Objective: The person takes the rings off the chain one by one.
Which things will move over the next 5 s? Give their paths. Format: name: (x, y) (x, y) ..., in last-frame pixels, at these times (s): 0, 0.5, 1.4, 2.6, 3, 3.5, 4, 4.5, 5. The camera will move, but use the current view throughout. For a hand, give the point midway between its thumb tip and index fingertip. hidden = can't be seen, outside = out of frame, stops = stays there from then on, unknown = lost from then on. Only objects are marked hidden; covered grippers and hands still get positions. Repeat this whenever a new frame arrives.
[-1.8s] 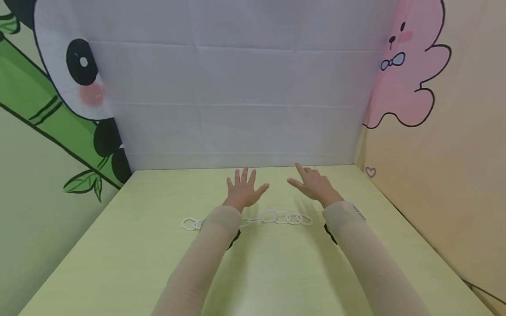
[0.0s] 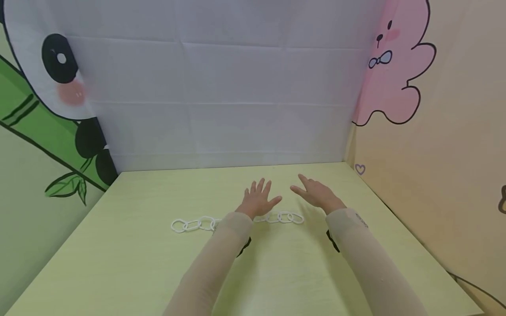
right hand: (288, 180) (287, 187) (289, 199) (291, 210) (290, 213) (292, 215) (291, 215) (288, 214) (281, 211)

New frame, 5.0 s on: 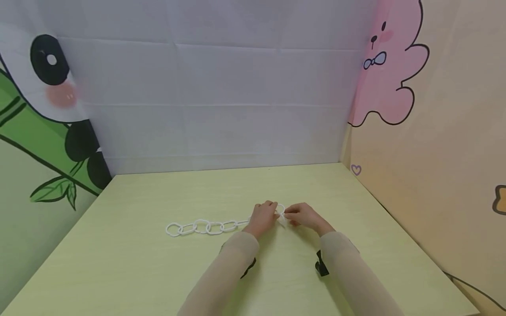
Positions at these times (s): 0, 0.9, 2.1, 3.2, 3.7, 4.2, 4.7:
white plastic ring: (285, 219) (282, 216) (275, 213) stops
white plastic ring: (280, 212) (276, 209) (269, 207) (269, 207) (268, 207) stops
left hand: (271, 209) (269, 207) (259, 203) (261, 205) (259, 205) stops
right hand: (277, 214) (273, 215) (269, 209) stops

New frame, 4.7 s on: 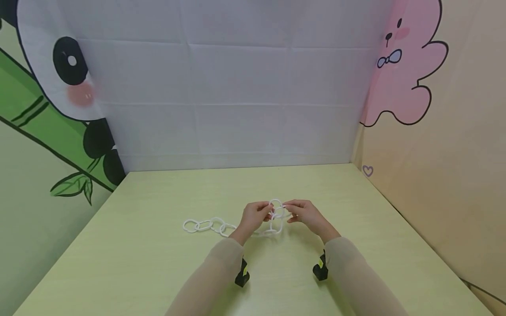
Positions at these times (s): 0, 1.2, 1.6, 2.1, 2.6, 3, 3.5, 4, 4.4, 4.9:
white plastic ring: (282, 212) (282, 212) (281, 211) (285, 208) (289, 205) (294, 204) (301, 206) (307, 209) (310, 211) (313, 215)
right hand: (277, 206) (275, 205) (276, 204) (281, 202) (286, 200) (291, 200) (297, 202) (303, 204) (306, 206) (308, 209)

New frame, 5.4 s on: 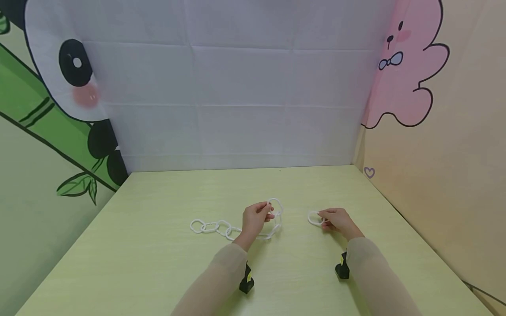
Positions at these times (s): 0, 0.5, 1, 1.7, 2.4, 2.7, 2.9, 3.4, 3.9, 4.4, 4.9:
white plastic ring: (315, 219) (316, 221) (318, 224) (319, 225) (316, 229) stops
right hand: (311, 213) (312, 216) (314, 220) (315, 222) (307, 212) (300, 208) (296, 206) (284, 205) (276, 206) stops

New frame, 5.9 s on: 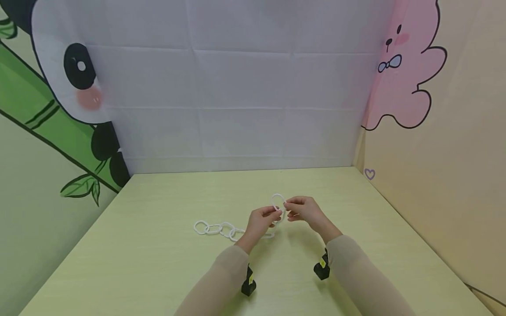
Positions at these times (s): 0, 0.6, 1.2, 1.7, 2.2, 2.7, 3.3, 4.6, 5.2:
white plastic ring: (278, 202) (279, 200) (284, 199) (286, 200) (288, 202) (291, 209) (289, 211) (285, 217) (283, 219)
right hand: (277, 205) (279, 202) (282, 201) (285, 202) (286, 202) (288, 203) (285, 205) (279, 208) (276, 210)

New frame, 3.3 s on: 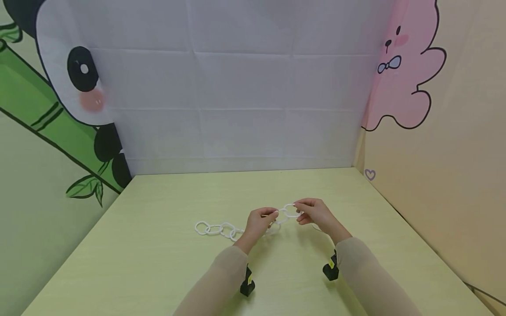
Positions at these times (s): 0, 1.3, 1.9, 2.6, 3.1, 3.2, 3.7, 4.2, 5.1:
white plastic ring: (291, 211) (287, 217) (285, 219) (286, 218) (286, 218) (287, 218) (292, 219) (303, 220) (300, 225)
right hand: (287, 205) (281, 208) (278, 209) (279, 210) (280, 211) (280, 211) (285, 210) (297, 212) (294, 216)

